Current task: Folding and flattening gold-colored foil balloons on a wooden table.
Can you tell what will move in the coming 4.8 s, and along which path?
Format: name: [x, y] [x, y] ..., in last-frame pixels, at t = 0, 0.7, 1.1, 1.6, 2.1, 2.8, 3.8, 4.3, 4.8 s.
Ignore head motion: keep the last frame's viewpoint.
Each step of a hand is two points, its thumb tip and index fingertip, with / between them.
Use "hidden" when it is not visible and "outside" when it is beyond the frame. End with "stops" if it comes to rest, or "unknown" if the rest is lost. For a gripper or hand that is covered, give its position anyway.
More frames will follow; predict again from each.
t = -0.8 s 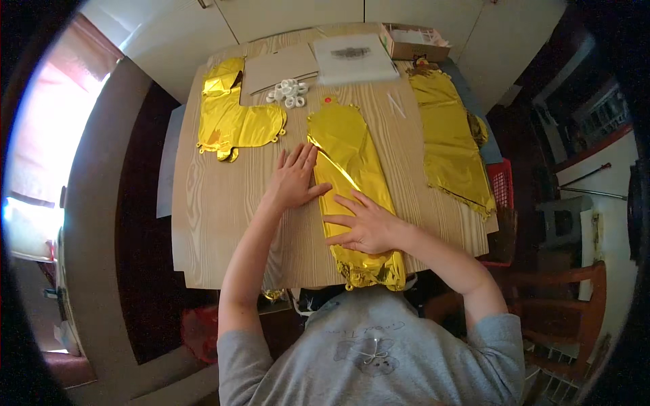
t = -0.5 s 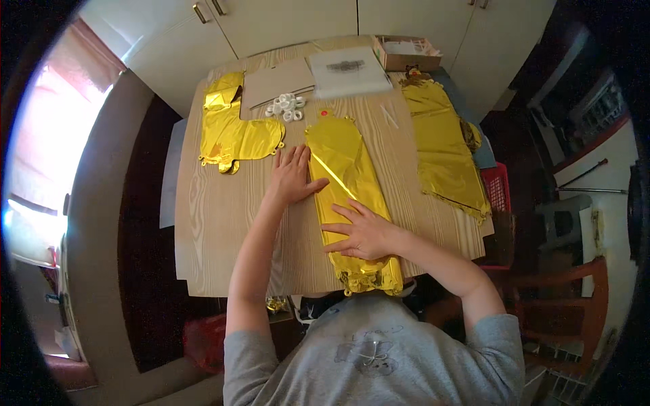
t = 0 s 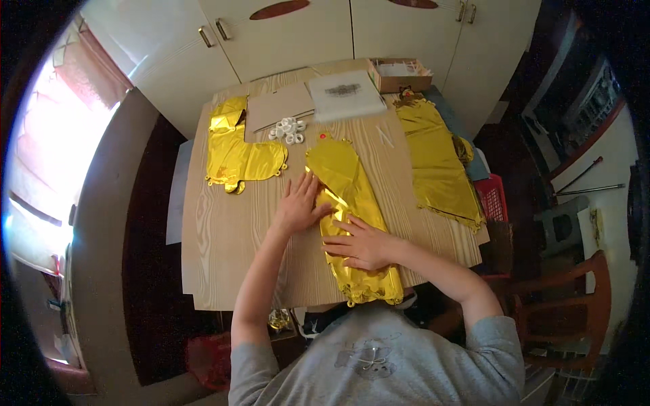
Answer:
brown cardboard sheet with hang slot: [280, 106] [280, 106] [272, 105] [279, 99] [309, 100] [346, 196] stops
left hand: [329, 205]/[313, 173] [279, 159]/[273, 141] [257, 135]/[256, 127] [260, 121]/[258, 121] [269, 134]/[269, 130] [324, 221]/[329, 203] [327, 226]/[329, 209] [327, 226]/[336, 215] [326, 227]/[339, 215]
right hand: [342, 265]/[324, 247] [355, 171]/[355, 160] [347, 172]/[347, 160] [352, 176]/[354, 161] [371, 153]/[371, 144] [381, 199]/[379, 179] [369, 219]/[364, 205] stops

